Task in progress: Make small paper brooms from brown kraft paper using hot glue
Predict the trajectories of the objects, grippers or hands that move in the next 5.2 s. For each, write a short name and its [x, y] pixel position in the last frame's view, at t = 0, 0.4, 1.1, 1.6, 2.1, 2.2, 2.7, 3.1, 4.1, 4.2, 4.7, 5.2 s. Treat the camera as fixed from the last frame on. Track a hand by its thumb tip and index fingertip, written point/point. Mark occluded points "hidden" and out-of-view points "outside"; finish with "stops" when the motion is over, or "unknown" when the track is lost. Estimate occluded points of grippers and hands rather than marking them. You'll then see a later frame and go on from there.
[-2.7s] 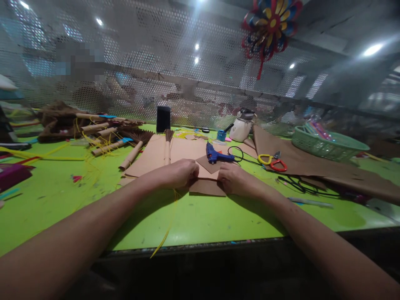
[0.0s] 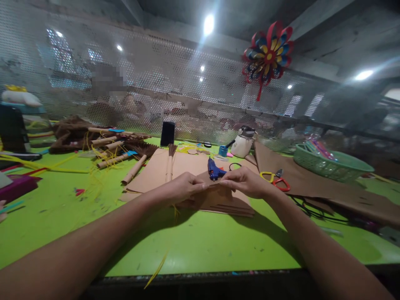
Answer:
small brown kraft paper piece: [214, 194] [211, 198] [212, 206] [213, 204] [212, 208] [212, 208] [211, 197] [210, 195] [214, 198] [215, 204] [208, 205] [208, 205]
left hand: [212, 189]/[204, 200] [209, 191]/[205, 198] [213, 195]/[200, 204] [205, 197]/[195, 204] [208, 201]/[198, 209] [205, 201]/[197, 207] [204, 193]/[197, 201] [207, 189]/[202, 197] [216, 196]/[216, 199] [209, 178]/[213, 183] [205, 194]/[201, 201] [203, 194]/[206, 195]
right hand: [222, 184]/[222, 192] [218, 189]/[214, 190] [217, 195]/[218, 200] [215, 192]/[222, 199] [211, 199]/[211, 207] [210, 198]/[211, 205] [214, 188]/[215, 191] [220, 185]/[222, 190] [223, 194]/[223, 196] [218, 194]/[220, 198] [211, 197]/[211, 198] [212, 197]/[211, 199]

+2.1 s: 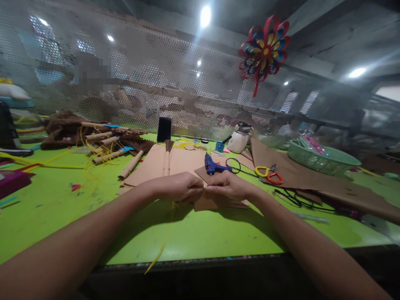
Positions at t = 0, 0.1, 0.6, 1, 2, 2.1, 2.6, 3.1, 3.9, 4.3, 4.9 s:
small brown kraft paper piece: [209, 200] [209, 200] [207, 191] [206, 189] [210, 190] [211, 197] [204, 199] stops
left hand: [205, 194]/[195, 202] [202, 194]/[194, 200] [201, 186]/[194, 195] [203, 183]/[199, 190] [212, 189]/[213, 192] [206, 172]/[209, 177] [201, 188]/[198, 195] [200, 188]/[203, 189] [195, 192]/[191, 194] [194, 195]/[190, 194] [192, 190]/[194, 191]
right hand: [207, 192]/[207, 199] [207, 191]/[208, 198] [210, 182]/[212, 184] [216, 179]/[218, 184] [219, 187]/[219, 188] [214, 187]/[216, 191] [207, 191]/[207, 192] [208, 191]/[208, 192] [213, 193]/[216, 194] [214, 195]/[218, 195] [218, 192]/[218, 195]

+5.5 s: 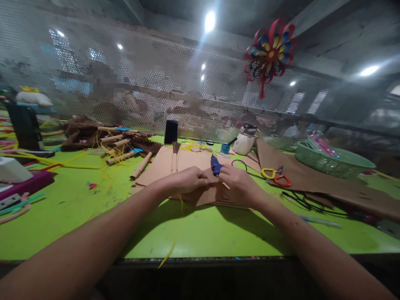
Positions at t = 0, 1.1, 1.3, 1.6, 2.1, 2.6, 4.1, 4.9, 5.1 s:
small brown kraft paper piece: [205, 194] [212, 195] [214, 194] [214, 193] [214, 192] [214, 195] [215, 197] [218, 191] [215, 195]
left hand: [213, 183]/[210, 189] [211, 188]/[210, 192] [212, 188]/[209, 194] [210, 188]/[207, 196] [213, 187]/[213, 192] [215, 189]/[204, 197] [212, 191]/[201, 197] [220, 195]/[221, 200] [212, 178]/[212, 184]
right hand: [222, 183]/[222, 187] [217, 189]/[213, 190] [218, 187]/[219, 193] [220, 186]/[219, 191] [218, 186]/[215, 189] [218, 188]/[218, 192] [227, 190]/[225, 192] [225, 183]/[222, 185] [216, 188]/[217, 192]

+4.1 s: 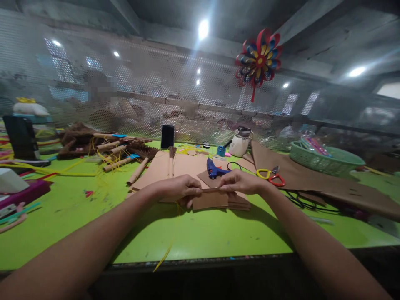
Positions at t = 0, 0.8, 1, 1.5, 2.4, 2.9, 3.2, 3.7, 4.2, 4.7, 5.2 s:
small brown kraft paper piece: [210, 199] [212, 193] [210, 197] [206, 199] [206, 198] [207, 198] [206, 198] [204, 194] [203, 194] [203, 196] [212, 190]
left hand: [206, 194]/[196, 200] [213, 197]/[215, 202] [207, 181]/[207, 187] [202, 189]/[204, 193] [204, 191]/[202, 195] unknown
right hand: [221, 192]/[220, 194] [218, 185]/[216, 187] [210, 191]/[212, 195] [209, 193]/[208, 195] [213, 196]/[217, 196] [218, 196]/[219, 196] [217, 196]/[217, 195] [221, 188]/[218, 190] [217, 180]/[217, 185] [216, 179]/[212, 178] [212, 181]/[215, 184]

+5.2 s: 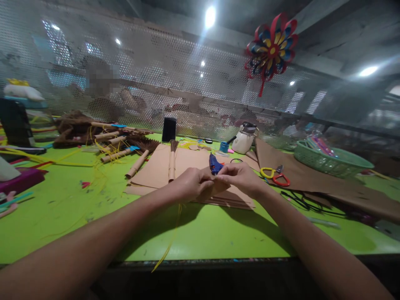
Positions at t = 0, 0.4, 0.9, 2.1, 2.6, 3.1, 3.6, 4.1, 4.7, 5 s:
small brown kraft paper piece: [216, 187] [215, 188] [217, 187] [217, 184] [229, 184] [216, 189] [209, 198] stops
left hand: [212, 183]/[211, 191] [213, 184]/[210, 191] [210, 186]/[206, 194] [209, 181]/[202, 188] [214, 181]/[204, 192] [207, 175]/[212, 175] [207, 188]/[207, 192] unknown
right hand: [217, 178]/[219, 181] [216, 182]/[217, 183] [220, 179]/[221, 181] [226, 173]/[228, 177] [236, 180]/[222, 167] [219, 186]/[219, 191] [210, 191]/[209, 193] [214, 192]/[213, 195] [222, 192]/[217, 193] [224, 193]/[221, 195]

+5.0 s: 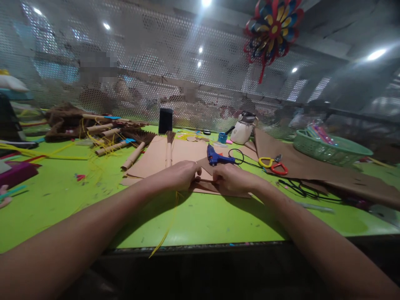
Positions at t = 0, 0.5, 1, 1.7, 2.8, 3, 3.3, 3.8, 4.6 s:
small brown kraft paper piece: [205, 185] [204, 186] [204, 185] [199, 183] [209, 181] [209, 181] [210, 178] [209, 176] [212, 175]
left hand: [193, 185]/[198, 180] [191, 183]/[192, 185] [198, 175]/[199, 181] [206, 178]/[203, 182] [206, 177]/[200, 186] [203, 178]/[201, 185] [203, 175]/[201, 182] [201, 174]/[197, 182] [205, 176]/[198, 185]
right hand: [220, 183]/[217, 185] [216, 187]/[217, 185] [217, 182]/[217, 182] [209, 176]/[204, 172] [210, 177]/[212, 184] [210, 178]/[217, 185] [212, 174]/[219, 180] [217, 172]/[221, 178] [217, 172]/[220, 175]

